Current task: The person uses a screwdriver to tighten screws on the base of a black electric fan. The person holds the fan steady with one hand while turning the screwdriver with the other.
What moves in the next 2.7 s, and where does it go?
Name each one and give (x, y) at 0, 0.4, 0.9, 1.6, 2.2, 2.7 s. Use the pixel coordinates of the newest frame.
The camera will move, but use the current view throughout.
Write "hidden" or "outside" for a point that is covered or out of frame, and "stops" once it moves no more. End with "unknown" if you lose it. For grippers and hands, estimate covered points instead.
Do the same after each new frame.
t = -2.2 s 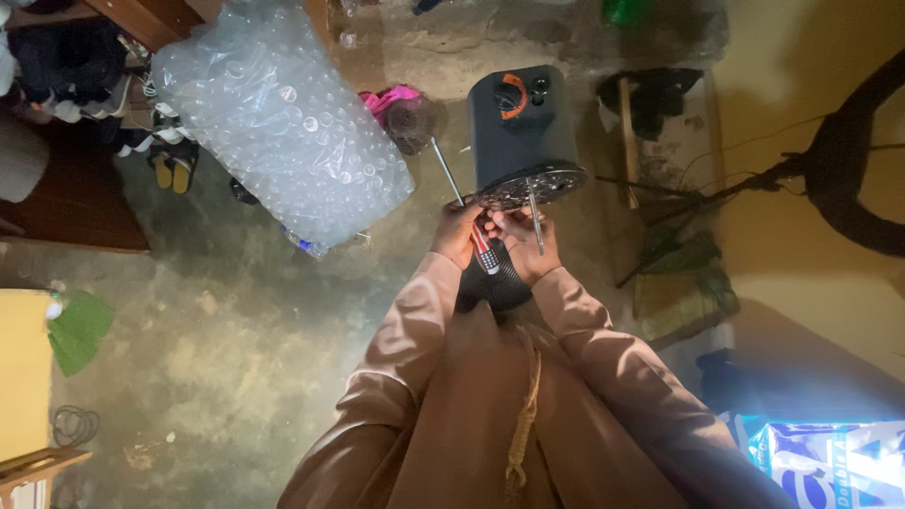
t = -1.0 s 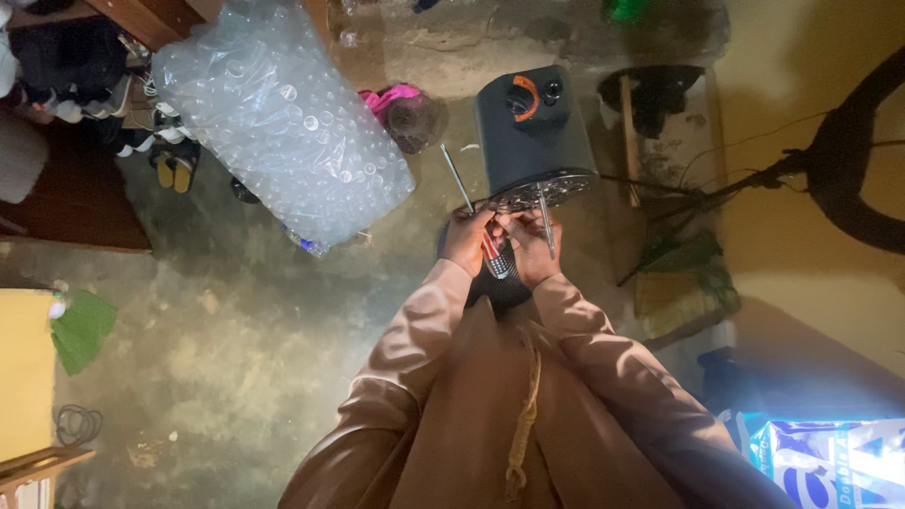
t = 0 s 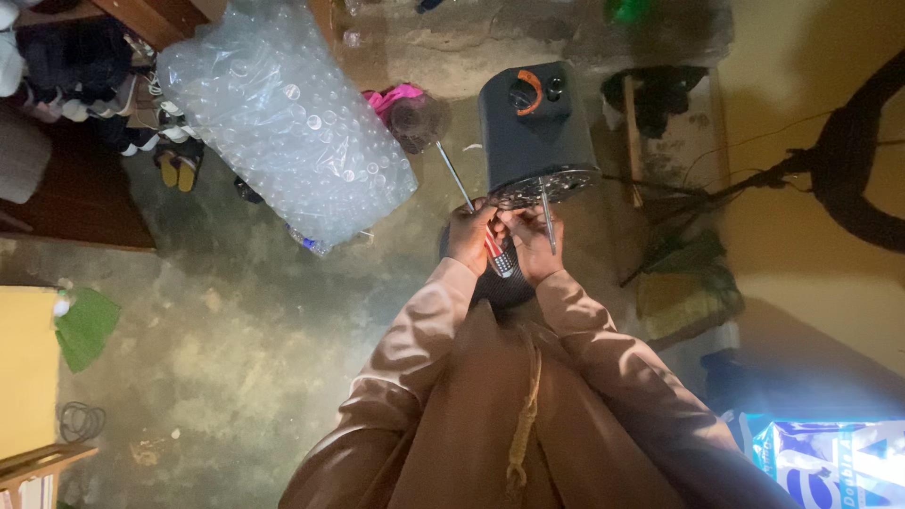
black electric fan: (537, 139) (540, 139) (537, 138) (536, 139) (550, 126) (542, 128)

